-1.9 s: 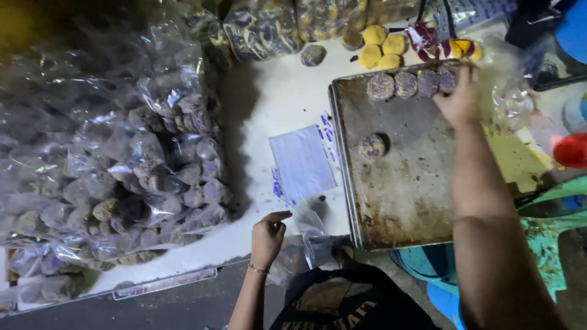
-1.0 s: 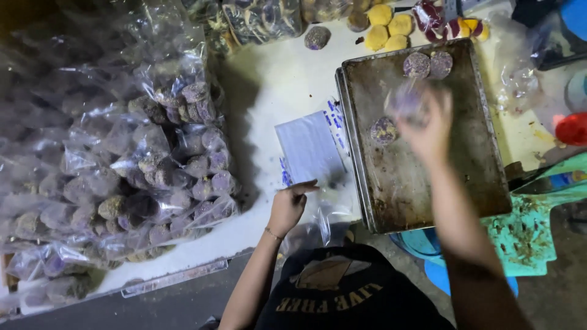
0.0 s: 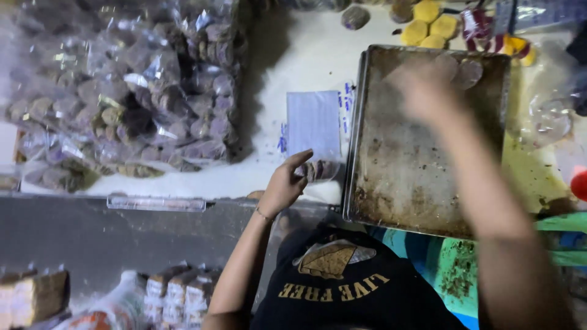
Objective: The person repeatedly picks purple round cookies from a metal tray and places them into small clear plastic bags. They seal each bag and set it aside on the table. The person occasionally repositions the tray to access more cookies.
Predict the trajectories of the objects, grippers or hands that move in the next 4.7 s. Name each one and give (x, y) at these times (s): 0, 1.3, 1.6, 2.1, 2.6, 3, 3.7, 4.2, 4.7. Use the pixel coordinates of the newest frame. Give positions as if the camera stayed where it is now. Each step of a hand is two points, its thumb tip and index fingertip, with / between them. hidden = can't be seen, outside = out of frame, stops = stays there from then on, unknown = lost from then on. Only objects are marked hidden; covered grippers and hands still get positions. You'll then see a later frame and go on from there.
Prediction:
metal baking tray: (427, 142) (427, 142) (437, 145) (414, 141) (10, 166) outside outside stops
small clear plastic bag: (319, 172) (199, 64) (198, 60) hidden hidden hidden hidden hidden hidden
small clear plastic bag: hidden hidden hidden (198, 305) hidden hidden hidden hidden (37, 275)
left hand: (300, 178)/(313, 151) (201, 49)/(203, 48) (192, 51)/(177, 24) (187, 281)/(183, 276) (135, 329)/(134, 327) (83, 312)/(91, 312) outside outside (43, 267)/(51, 263)
right hand: (412, 100)/(395, 83) (392, 207)/(387, 213) (418, 228)/(407, 235) (428, 198)/(429, 200) outside/(13, 234) outside outside outside (46, 275)/(45, 280)

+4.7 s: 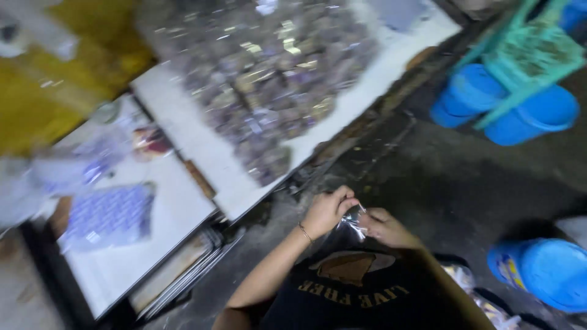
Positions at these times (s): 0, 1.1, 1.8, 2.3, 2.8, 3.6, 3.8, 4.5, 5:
small clear plastic bag: (353, 223) (464, 38) (507, 42) (520, 40) (512, 38) (442, 32) (434, 33) outside outside
stack of purple cookies: hidden hidden outside outside outside (431, 35) (430, 29) hidden hidden
left hand: (357, 203)/(353, 204) (449, 50)/(460, 43) (493, 48)/(492, 42) (507, 47)/(505, 40) (496, 39)/(493, 31) (442, 24)/(434, 15) (430, 29)/(421, 21) outside outside
right hand: (361, 214)/(363, 221) (478, 9)/(468, 1) outside outside outside (441, 36)/(426, 31) (441, 32)/(426, 26) outside (440, 22)/(435, 24)

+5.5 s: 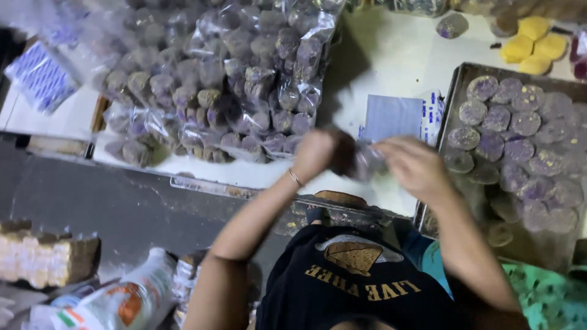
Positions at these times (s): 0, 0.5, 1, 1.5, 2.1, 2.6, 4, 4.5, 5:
small clear plastic bag: hidden hidden (395, 171) (402, 233) (398, 231) (391, 220) (412, 195) (420, 194) (389, 169)
stack of purple cookies: hidden hidden hidden (491, 232) (458, 223) (458, 223) hidden hidden hidden
stack of purple cookies: hidden hidden hidden (533, 216) (522, 186) (488, 176) (404, 187) hidden hidden
left hand: (330, 143)/(333, 143) (352, 122)/(357, 115) (396, 158)/(397, 158) (385, 211)/(397, 207) (372, 216)/(385, 213) (369, 200)/(383, 198) (405, 203)/(415, 179) (402, 197)/(415, 170) (386, 163)/(392, 155)
right hand: (389, 157)/(379, 152) (435, 183)/(432, 175) (402, 167)/(401, 164) (470, 237)/(471, 224) (508, 192)/(525, 181) (478, 178)/(508, 169) (422, 177)/(428, 176) (438, 169)/(460, 146) (400, 168)/(398, 162)

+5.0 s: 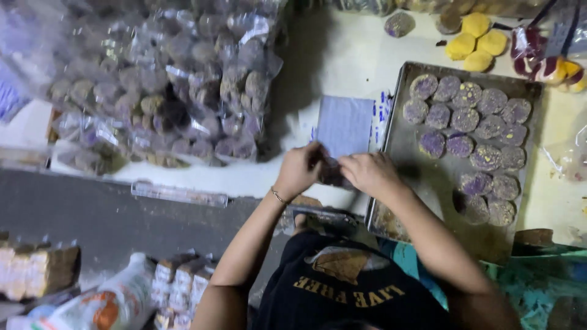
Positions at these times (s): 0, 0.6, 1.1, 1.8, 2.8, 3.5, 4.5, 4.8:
small clear plastic bag: (332, 171) outside hidden hidden hidden hidden hidden hidden
small clear plastic bag: hidden hidden hidden (352, 205) (346, 206) (355, 212) (331, 192) (328, 185)
stack of purple cookies: hidden hidden hidden hidden (406, 182) (406, 182) (330, 178) (330, 170)
stack of purple cookies: hidden hidden hidden (477, 182) (486, 205) (454, 185) hidden hidden
left hand: (326, 165)/(333, 156) outside (334, 162)/(339, 158) (334, 189)/(338, 190) (332, 183)/(348, 183) (332, 197)/(347, 194) (322, 175)/(330, 157) (320, 174)/(330, 154)
right hand: (343, 169)/(342, 163) (440, 232)/(444, 224) (382, 180)/(382, 171) (376, 181)/(369, 181) (462, 215)/(484, 207) (479, 212)/(502, 202) (322, 169)/(327, 175) (332, 183)/(325, 169)

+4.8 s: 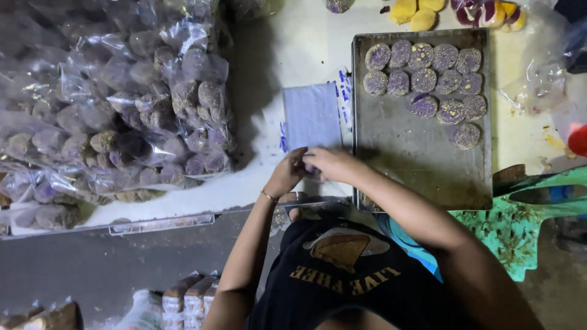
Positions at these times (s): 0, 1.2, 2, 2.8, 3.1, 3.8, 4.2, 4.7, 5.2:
small clear plastic bag: (314, 183) (328, 171) (305, 87) (257, 29) stops
small clear plastic bag: hidden hidden hidden (316, 143) (336, 175) (307, 226) (299, 224) (303, 214) (304, 213)
stack of purple cookies: hidden hidden hidden hidden (424, 112) (412, 129) (396, 151) (396, 151) (401, 132)
left hand: (303, 173)/(308, 151) (312, 166)/(315, 139) (284, 75)/(282, 75) (312, 144)/(317, 140) (325, 150)/(328, 147) (300, 180)/(310, 176) (290, 182)/(304, 170) (311, 175)/(326, 164) (318, 173)/(328, 159)
right hand: (317, 178)/(307, 166) (328, 148)/(341, 114) (348, 132)/(344, 121) (323, 141)/(321, 130) (337, 150)/(335, 157) (399, 135)/(412, 124) (453, 131)/(476, 114) (385, 98)/(407, 74) (399, 147)/(415, 125)

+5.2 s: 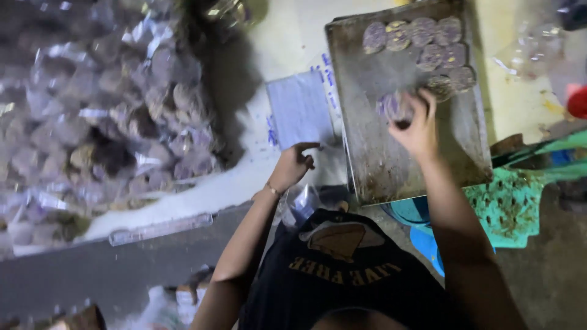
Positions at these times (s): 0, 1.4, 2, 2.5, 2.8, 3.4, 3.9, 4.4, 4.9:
small clear plastic bag: (301, 202) (304, 156) (233, 47) (228, 17) stops
small clear plastic bag: hidden hidden hidden (290, 174) (301, 149) (317, 166) (297, 182) (310, 165) (316, 165)
stack of purple cookies: hidden (438, 83) (438, 83) (438, 83) (431, 85) (412, 107) (412, 107) (415, 112) hidden
stack of purple cookies: hidden (463, 72) (463, 72) (463, 72) (463, 72) (464, 71) (467, 38) hidden hidden
left hand: (310, 160)/(319, 144) (298, 168)/(292, 136) (247, 167)/(245, 159) (285, 139)/(283, 144) (290, 124)/(289, 139) (303, 173)/(309, 162) (277, 168)/(283, 158) (289, 154)/(301, 138) (310, 153)/(314, 132)
right hand: (392, 123)/(406, 98) (315, 159)/(304, 142) (239, 34)/(238, 34) (304, 150)/(305, 147) (419, 111)/(406, 101) (445, 86)/(464, 68) (453, 54)/(465, 30) (405, 115)/(441, 91) (323, 160)/(314, 144)

